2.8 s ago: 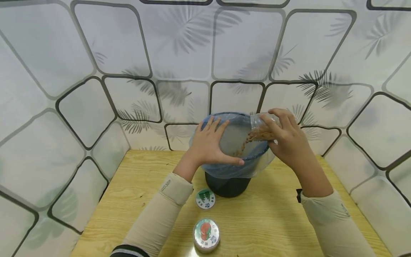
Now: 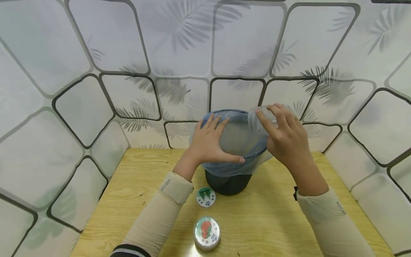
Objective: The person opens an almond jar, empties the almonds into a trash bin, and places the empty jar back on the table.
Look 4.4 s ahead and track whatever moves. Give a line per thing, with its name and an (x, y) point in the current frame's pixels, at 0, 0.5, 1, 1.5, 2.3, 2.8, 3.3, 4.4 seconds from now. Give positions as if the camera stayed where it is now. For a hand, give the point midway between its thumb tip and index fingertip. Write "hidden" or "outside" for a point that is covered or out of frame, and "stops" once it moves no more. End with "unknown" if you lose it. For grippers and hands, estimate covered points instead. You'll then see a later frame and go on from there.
clear plastic jar: (263, 121) (264, 122) (269, 123) (276, 123) (285, 129) (292, 132) (297, 137) (297, 158)
right hand: (265, 119) (269, 120) (270, 122) (278, 121) (287, 127) (293, 129) (300, 134) (294, 156)

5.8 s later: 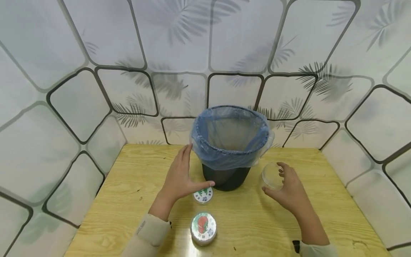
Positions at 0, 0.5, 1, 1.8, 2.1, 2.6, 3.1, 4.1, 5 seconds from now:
clear plastic jar: (272, 178) (271, 183) (269, 187) (268, 190) (268, 191) (268, 191) (272, 192) stops
left hand: (203, 162) (202, 167) (201, 172) (202, 179) (201, 182) (201, 191) (205, 201) (208, 212) (208, 216)
right hand: (270, 174) (268, 181) (267, 184) (266, 188) (267, 186) (264, 184) (259, 186) (244, 192) (236, 198)

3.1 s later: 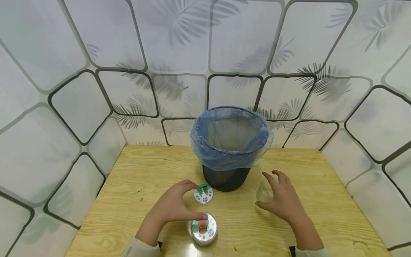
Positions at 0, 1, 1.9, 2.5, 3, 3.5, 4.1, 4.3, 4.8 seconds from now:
left hand: (205, 202) (208, 213) (208, 216) (209, 217) (210, 221) (209, 221) (207, 225) (207, 225) (208, 229)
right hand: (259, 186) (244, 193) (236, 198) (228, 208) (221, 218) (217, 223) (213, 227) stops

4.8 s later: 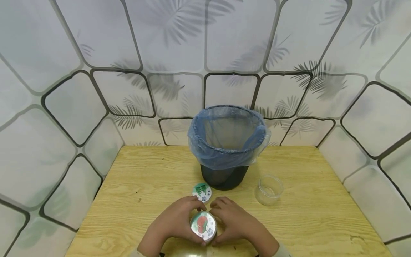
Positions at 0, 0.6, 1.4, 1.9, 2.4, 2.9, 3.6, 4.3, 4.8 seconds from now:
clear jar of almonds: (204, 233) (204, 233) (207, 231) (207, 228) (211, 222) (213, 216) (217, 212) stops
jar lid with red picture: (204, 226) (204, 225) (204, 226) (206, 223) (208, 218) (209, 212) stops
left hand: (206, 228) (206, 229) (207, 230) (208, 226) (212, 220) (213, 212) (214, 208) stops
right hand: (210, 229) (208, 229) (208, 229) (209, 227) (207, 220) (207, 213) (210, 211) stops

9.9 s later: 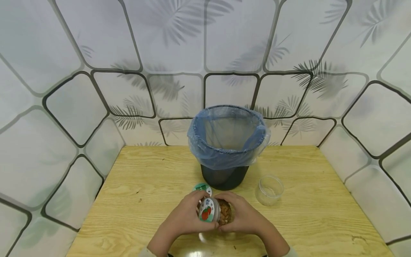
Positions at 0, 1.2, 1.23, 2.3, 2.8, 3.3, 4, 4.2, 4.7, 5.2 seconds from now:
clear jar of almonds: (222, 211) (223, 210) (224, 210) hidden (227, 205) (230, 202) (231, 200) (231, 198) (232, 195) (234, 192)
jar lid with red picture: (207, 211) (200, 208) (199, 208) (198, 216) (198, 218) stops
left hand: (215, 211) (206, 209) (206, 209) (202, 215) (204, 211) (205, 193) (206, 185) (206, 183) (207, 178) (205, 171)

